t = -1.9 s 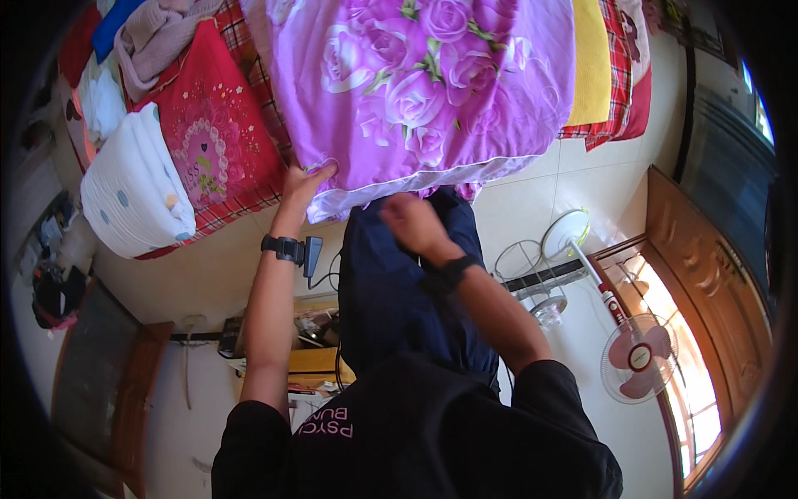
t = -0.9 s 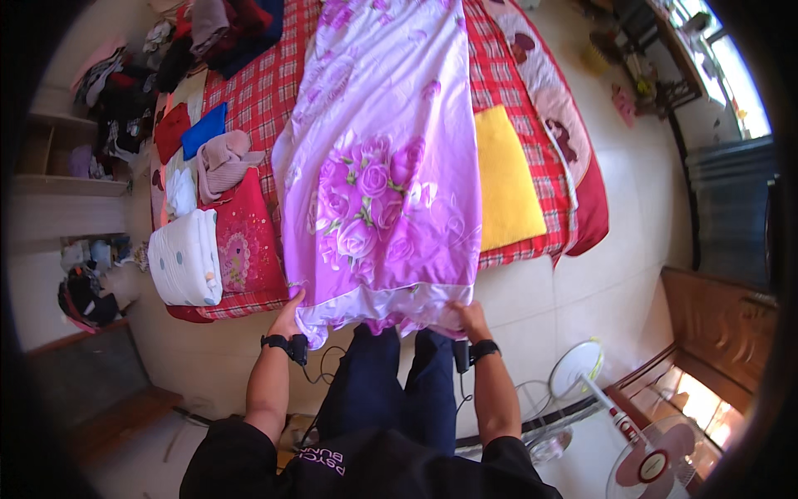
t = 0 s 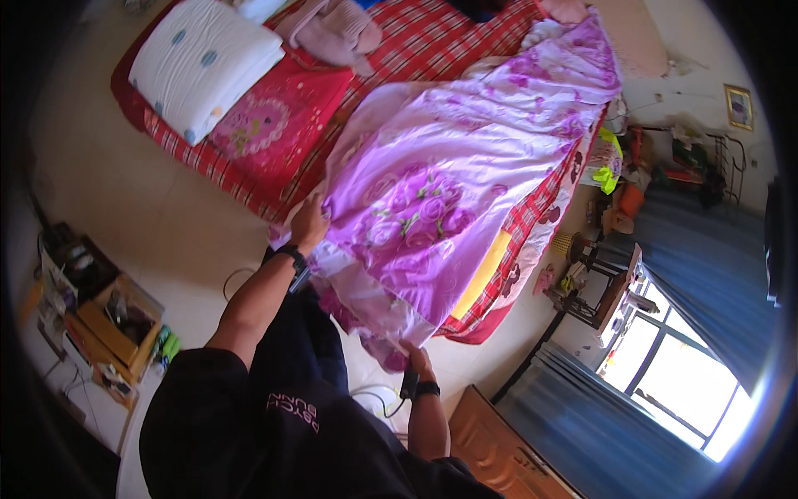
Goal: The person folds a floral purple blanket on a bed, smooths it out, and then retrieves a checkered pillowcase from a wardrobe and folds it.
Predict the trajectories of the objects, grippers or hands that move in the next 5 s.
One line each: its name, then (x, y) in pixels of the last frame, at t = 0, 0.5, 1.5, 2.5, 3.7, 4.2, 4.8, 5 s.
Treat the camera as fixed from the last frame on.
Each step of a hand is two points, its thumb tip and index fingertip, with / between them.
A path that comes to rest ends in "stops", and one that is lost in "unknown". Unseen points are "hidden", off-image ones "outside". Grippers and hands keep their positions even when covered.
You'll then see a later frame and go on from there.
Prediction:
purple floral blanket: (455, 175) (450, 176) (435, 178) (485, 200) (460, 263) (436, 255) (500, 239) (486, 207)
left hand: (327, 217)/(320, 194) (340, 231)/(343, 209) (332, 238)/(317, 227) (342, 228)/(331, 219) (297, 339)/(300, 313) (298, 317)/(306, 296) (442, 164)/(436, 161) (440, 96)/(413, 98)
right hand: (403, 340)/(398, 342) (407, 340)/(403, 344) (402, 340)/(400, 344) (450, 350)/(445, 348) (424, 394)/(412, 389) (404, 393)/(397, 389) (543, 311)/(533, 304) (543, 252)/(524, 244)

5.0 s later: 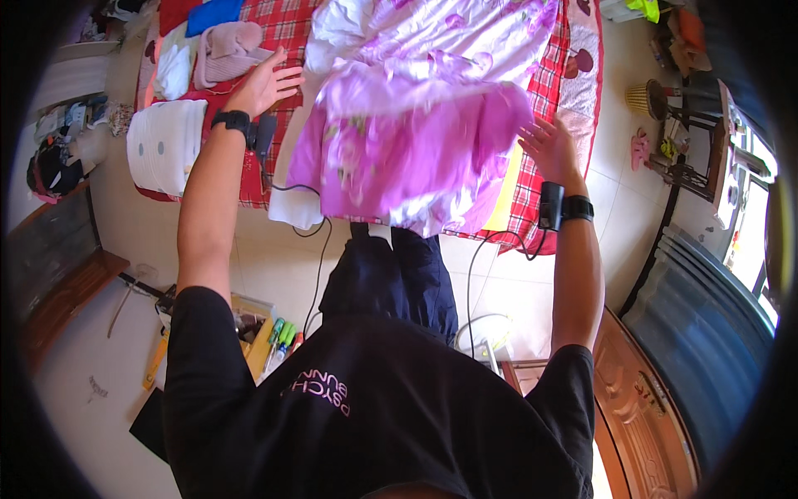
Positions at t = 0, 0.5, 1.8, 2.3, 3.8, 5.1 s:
purple floral blanket: (424, 100) (428, 90) (420, 94) (413, 112) (414, 96) (428, 71)
left hand: (281, 47)/(289, 58) (369, 164)/(364, 133) (404, 140)/(390, 121) (362, 187)/(391, 189) (374, 158)/(376, 131) (348, 81)/(338, 59)
right hand: (554, 118)/(530, 119) (460, 150)/(462, 147) (427, 144)/(433, 158) (383, 167)/(368, 174) (424, 108)/(422, 107) (489, 121)/(486, 88)

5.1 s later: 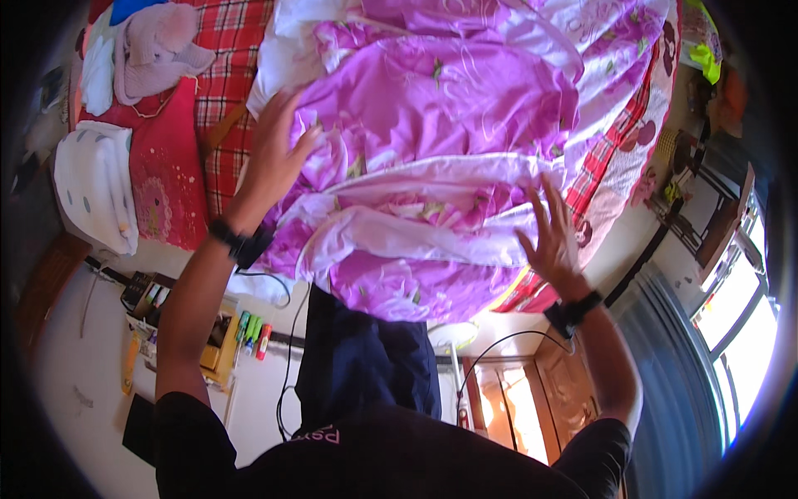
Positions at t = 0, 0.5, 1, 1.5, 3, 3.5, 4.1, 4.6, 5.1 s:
purple floral blanket: (455, 131) (429, 156) (435, 148) (481, 249) (578, 308) (541, 18) (515, 41) (511, 57) (506, 165)
left hand: (317, 129)/(300, 87) (274, 255)/(284, 250) (286, 245)/(300, 234) (243, 285)/(236, 265) (215, 288)/(223, 251) outside (359, 75)/(314, 51) (368, 83)/(332, 59) (393, 78)/(394, 53)
right hand: (522, 225)/(535, 182) (466, 303)/(471, 303) (464, 296)/(454, 289) (529, 374)/(530, 363) (610, 395)/(605, 371) (665, 128)/(659, 117) (488, 160)/(525, 110) (572, 164)/(595, 149) (670, 250)/(666, 232)

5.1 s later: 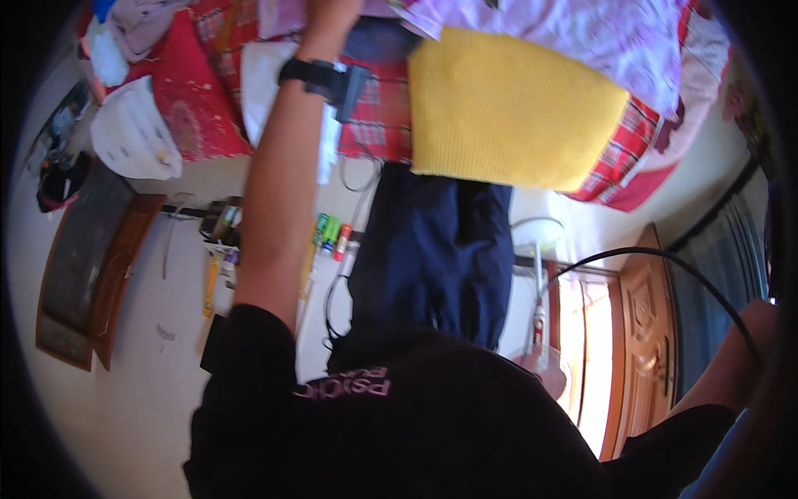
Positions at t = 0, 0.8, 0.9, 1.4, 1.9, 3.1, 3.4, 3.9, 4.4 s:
purple floral blanket: (536, 19) outside outside outside outside (541, 35) (609, 14) hidden hidden
left hand: outside (364, 6)/outside (356, 17)/(321, 9) (353, 15)/(339, 16) (347, 14)/(338, 18) (263, 237)/(247, 211) (195, 194)/(186, 165) unknown
right hand: (761, 168)/(756, 144) (729, 200)/(738, 181) (711, 150)/(720, 133) (634, 70)/(636, 74) (629, 102)/(635, 105) (574, 286)/(571, 274) (642, 294)/(661, 259) unknown

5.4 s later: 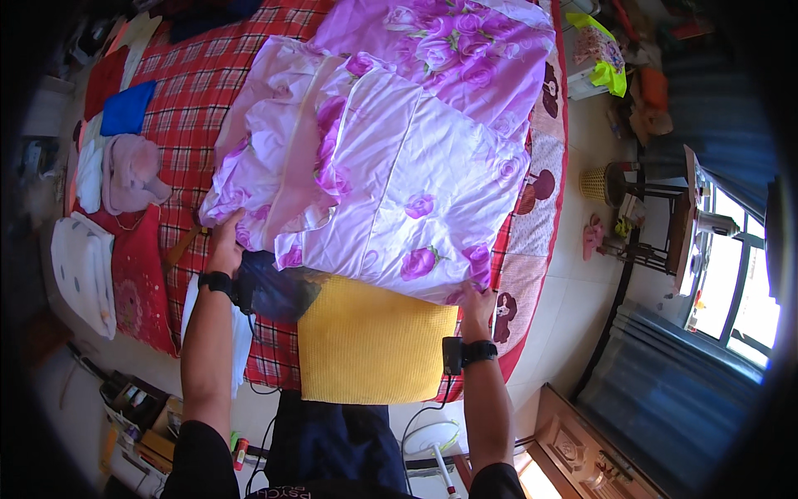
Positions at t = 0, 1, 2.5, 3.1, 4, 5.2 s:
purple floral blanket: (387, 150) (388, 151) (386, 189) (381, 167) stops
left hand: (240, 208)/(240, 209) (250, 207)/(251, 201) (201, 71)/(219, 82) (353, 170)/(346, 129) (339, 194)/(322, 174) (363, 193)/(342, 175)
right hand: (467, 283)/(465, 286) (486, 259)/(484, 256) (578, 214)/(568, 210) (433, 195)/(456, 168) (403, 149)/(407, 118) (441, 167)/(462, 133)

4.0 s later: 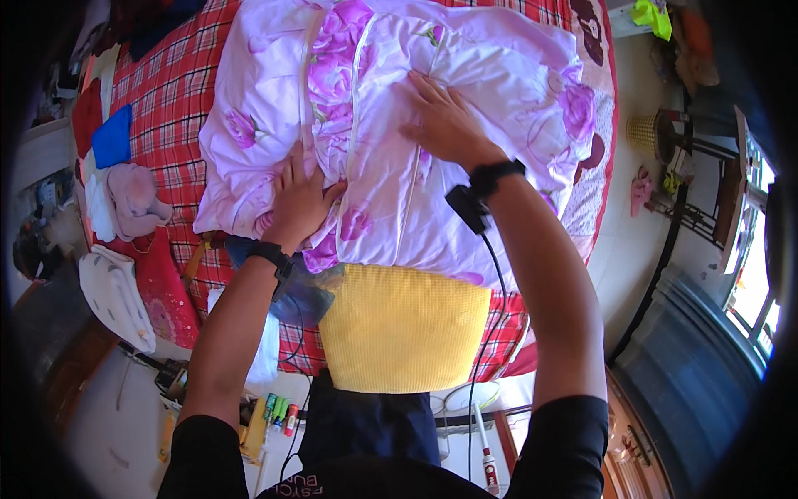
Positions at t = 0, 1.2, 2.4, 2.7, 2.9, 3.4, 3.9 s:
purple floral blanket: (393, 137) (393, 137) (395, 152) (398, 148) (403, 149) (430, 165) (420, 217)
left hand: (341, 184)/(318, 162) (368, 179)/(341, 159) (224, 188)/(219, 175) (265, 267)/(263, 248) (284, 304)/(285, 284) (377, 276)/(404, 257) (377, 360)/(390, 334)
right hand: (410, 121)/(408, 80) (461, 138)/(485, 91) (530, 189)/(526, 196) (526, 184)/(521, 186) (528, 187)/(522, 186) (547, 276)/(547, 256) (479, 372)/(476, 358)

